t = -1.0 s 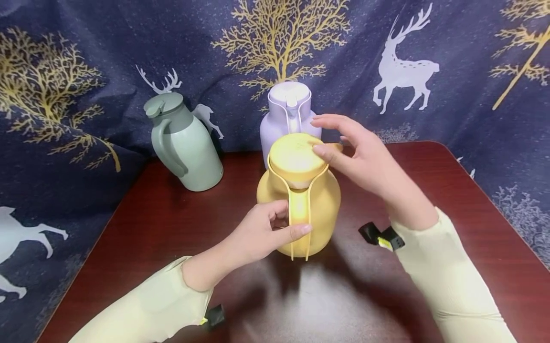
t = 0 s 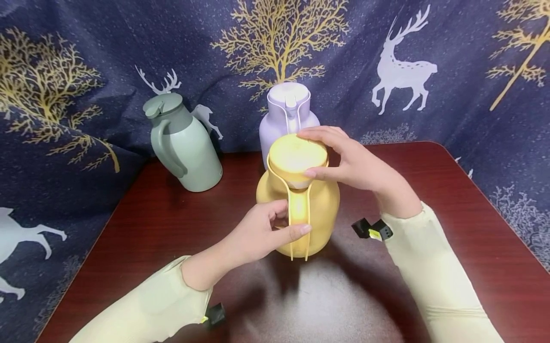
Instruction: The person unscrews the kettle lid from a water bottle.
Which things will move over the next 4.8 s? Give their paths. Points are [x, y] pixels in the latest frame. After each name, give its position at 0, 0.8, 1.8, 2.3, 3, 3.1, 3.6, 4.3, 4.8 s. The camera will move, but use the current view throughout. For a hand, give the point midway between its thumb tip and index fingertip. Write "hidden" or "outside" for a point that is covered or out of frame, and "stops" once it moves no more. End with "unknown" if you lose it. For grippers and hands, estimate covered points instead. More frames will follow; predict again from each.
right hand: [302, 154] [300, 147] [300, 155] [302, 155] [303, 152] [302, 151] [300, 150] [310, 140] [308, 154]

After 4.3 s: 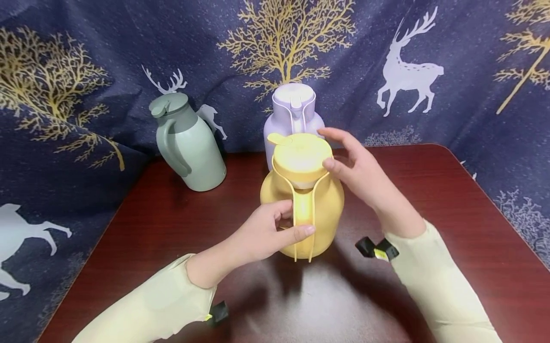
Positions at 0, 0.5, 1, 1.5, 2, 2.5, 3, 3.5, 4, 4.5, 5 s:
yellow jug lid: [302, 157] [303, 156] [302, 156] [303, 155] [304, 149] [321, 132] [361, 137] [387, 155] [396, 174] [395, 181] [393, 190]
right hand: [315, 141] [313, 155] [310, 152] [311, 150] [312, 142] [329, 125] [372, 128] [399, 146] [406, 170] [405, 178] [403, 189]

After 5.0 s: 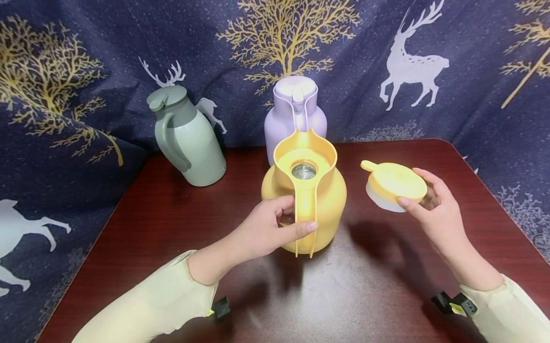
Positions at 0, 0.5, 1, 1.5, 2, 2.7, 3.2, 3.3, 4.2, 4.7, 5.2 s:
yellow thermos jug: [304, 197] [304, 198] [304, 198] [305, 197] [304, 197] [304, 197] [304, 198] [304, 197] [304, 197] [310, 195] [333, 190]
yellow jug lid: [395, 186] [391, 192] [388, 197] [388, 199] [387, 209] [369, 218] [365, 222] [366, 221] [368, 222] [371, 221] [389, 218]
left hand: [315, 222] [315, 222] [315, 222] [314, 222] [315, 223] [315, 222] [314, 228] [314, 233] [311, 242] [309, 241] [324, 229]
right hand: [406, 185] [399, 191] [396, 194] [393, 201] [383, 213] [366, 223] [362, 225] [364, 224] [374, 223] [377, 222] [395, 220]

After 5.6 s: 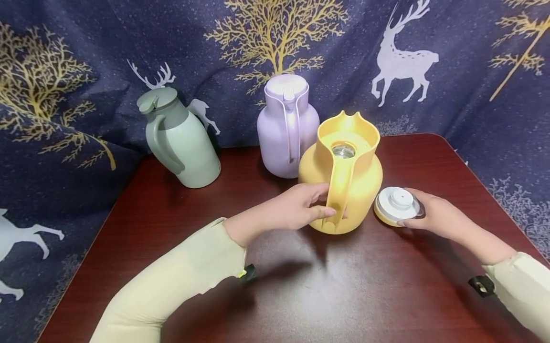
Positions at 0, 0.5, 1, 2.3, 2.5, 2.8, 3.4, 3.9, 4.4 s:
yellow thermos jug: [342, 177] [356, 162] [367, 148] [374, 129] [374, 126] [375, 121] [376, 117] stops
yellow jug lid: [396, 207] [401, 199] [415, 186] [410, 156] [410, 153] [412, 148] [412, 141] stops
left hand: [340, 210] [361, 185] [380, 165] [399, 138] [403, 134] [407, 129] [409, 122] [410, 119] [406, 127]
right hand: [401, 209] [408, 201] [422, 188] [412, 160] [413, 156] [412, 152] [410, 144] stops

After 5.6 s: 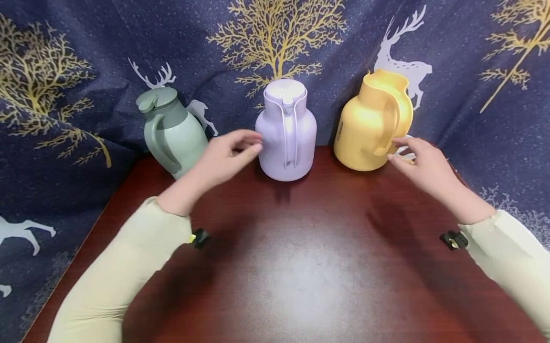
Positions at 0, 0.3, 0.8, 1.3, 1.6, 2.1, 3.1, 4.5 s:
lavender thermos jug: [286, 132] [286, 132] [286, 132] [286, 132] [286, 132] [286, 133] [288, 151] [290, 182]
lavender jug lid: [285, 91] [285, 91] [285, 91] [285, 91] [285, 92] [285, 92] [288, 108] [292, 139]
left hand: [260, 142] [233, 111] [242, 100] [261, 116] [265, 120] [265, 121] [266, 140] [267, 175]
right hand: [390, 149] [369, 116] [340, 83] [308, 109] [304, 116] [304, 117] [309, 136] [316, 173]

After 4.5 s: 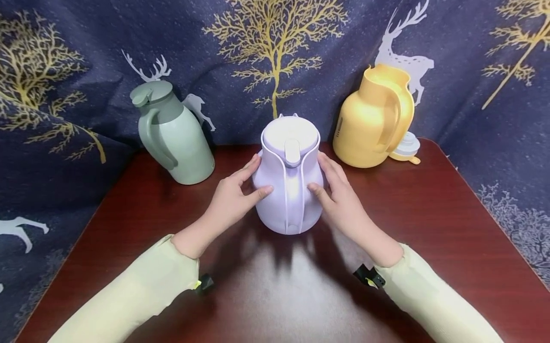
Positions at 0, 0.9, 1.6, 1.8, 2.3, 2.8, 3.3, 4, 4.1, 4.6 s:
left hand: [265, 172] [297, 193] [301, 199] stops
right hand: [314, 170] [314, 170] [308, 148] [295, 145] [290, 147] [290, 145] [291, 145] [294, 144] stops

